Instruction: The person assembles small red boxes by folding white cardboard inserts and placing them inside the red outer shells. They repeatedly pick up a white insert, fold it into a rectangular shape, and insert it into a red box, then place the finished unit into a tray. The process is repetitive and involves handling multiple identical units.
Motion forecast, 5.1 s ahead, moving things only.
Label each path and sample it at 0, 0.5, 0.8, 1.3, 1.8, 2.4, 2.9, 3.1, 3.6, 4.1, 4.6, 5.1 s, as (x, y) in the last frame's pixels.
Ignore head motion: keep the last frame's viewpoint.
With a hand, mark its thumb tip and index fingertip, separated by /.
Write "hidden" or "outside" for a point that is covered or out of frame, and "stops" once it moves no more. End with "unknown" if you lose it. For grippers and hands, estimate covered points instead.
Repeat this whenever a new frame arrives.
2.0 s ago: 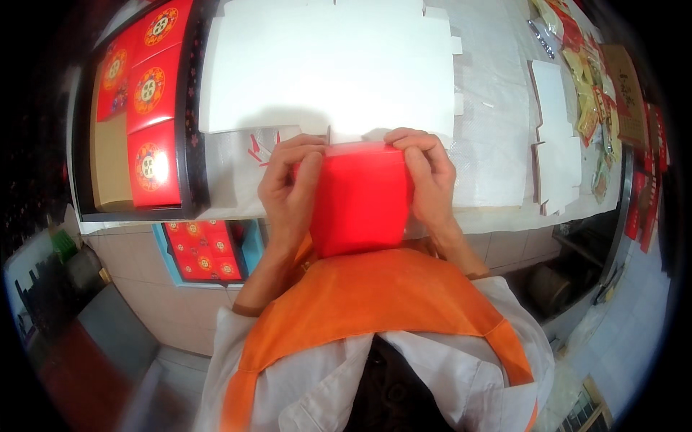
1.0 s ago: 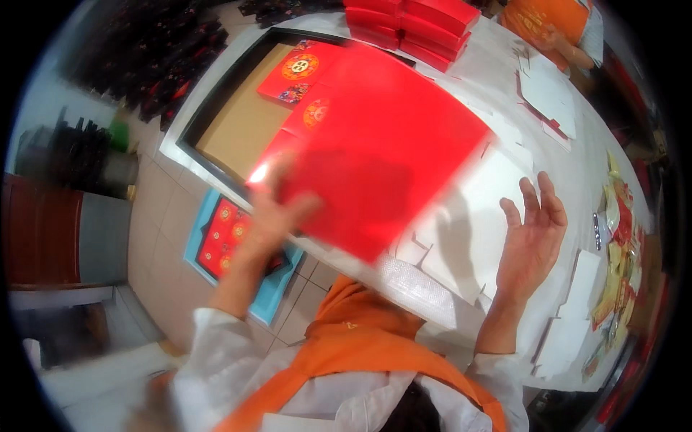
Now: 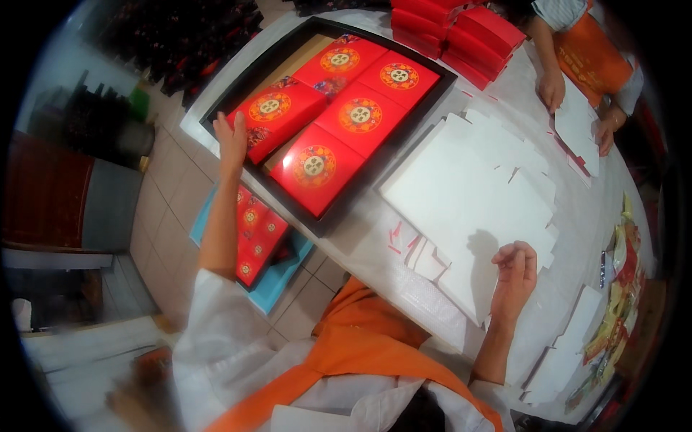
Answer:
red folded box: (276, 114) (290, 118) (291, 126) (309, 125) stops
white and red cardboard box blank: (467, 211) (467, 211) (467, 211) (467, 211) (498, 237) (499, 227) (477, 235) (475, 238) (427, 180) (449, 142) (380, 127) (380, 127)
bunch of white cardboard box blanks: hidden hidden hidden hidden hidden hidden hidden hidden (521, 280) (522, 259) (568, 287) (536, 270)
left hand: (242, 116)/(226, 108) (279, 92)/(269, 92) (311, 98)/(298, 79) (422, 187)/(422, 158) (428, 182)/(427, 164) (440, 138)/(440, 137) (405, 184)/(402, 167) (388, 188)/(388, 169) (336, 148)/(331, 132) (393, 167)/(387, 122) (568, 191)/(569, 178) (536, 188)/(538, 178)
right hand: (520, 253)/(515, 244) (520, 250)/(515, 242) (528, 270)/(541, 257) (535, 280)/(552, 271) (534, 281)/(548, 272) (539, 278)/(548, 265) (537, 279)/(541, 266) (533, 286)/(533, 274) (544, 280)/(542, 268) (548, 302)/(556, 288) (560, 306)/(583, 291) (548, 285)/(565, 266)

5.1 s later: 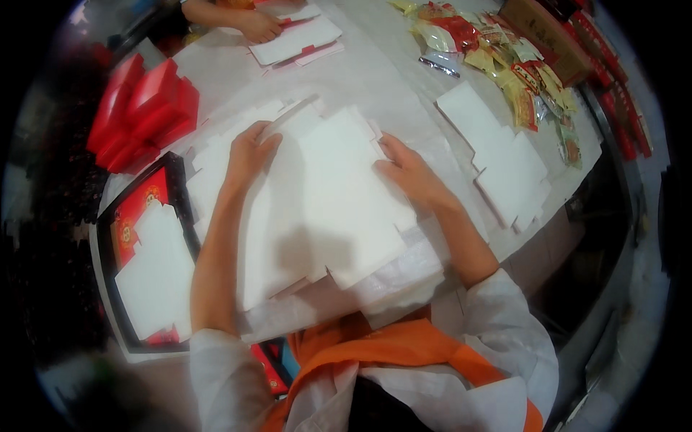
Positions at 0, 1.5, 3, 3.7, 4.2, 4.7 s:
white and red cardboard box blank: (155, 270) (155, 270) (174, 274) (129, 274) (277, 263) (324, 285)
bunch of white cardboard box blanks: (319, 200) (338, 232) (249, 234) stops
left hand: (276, 136)/(272, 127) (345, 167)/(343, 181) (127, 300)/(118, 301) (78, 354)/(74, 342) (183, 301)/(193, 269) (298, 263)/(280, 236)
right hand: (382, 165)/(378, 130) (360, 202)/(352, 181) (383, 130)/(383, 111) (251, 213)/(244, 167) (373, 171)/(362, 147) (342, 227)/(330, 208)

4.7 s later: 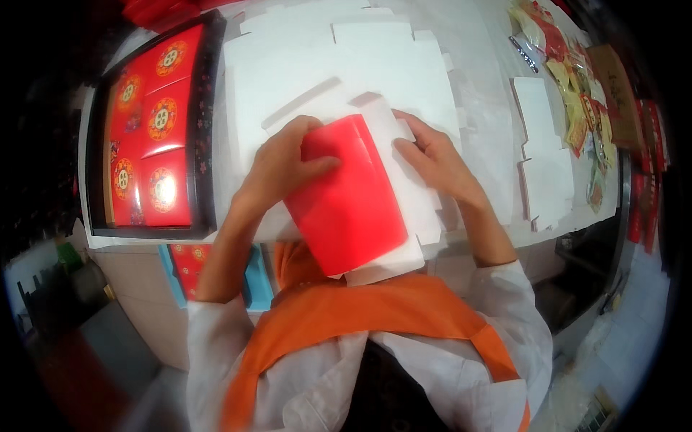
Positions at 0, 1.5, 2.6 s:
white and red cardboard box blank: (357, 194) (347, 200) (343, 209)
left hand: (332, 161)/(320, 126) (339, 170)/(328, 164) (340, 185)/(338, 172)
right hand: (399, 140)/(388, 117) (372, 155)/(353, 142) (370, 169)/(357, 147)

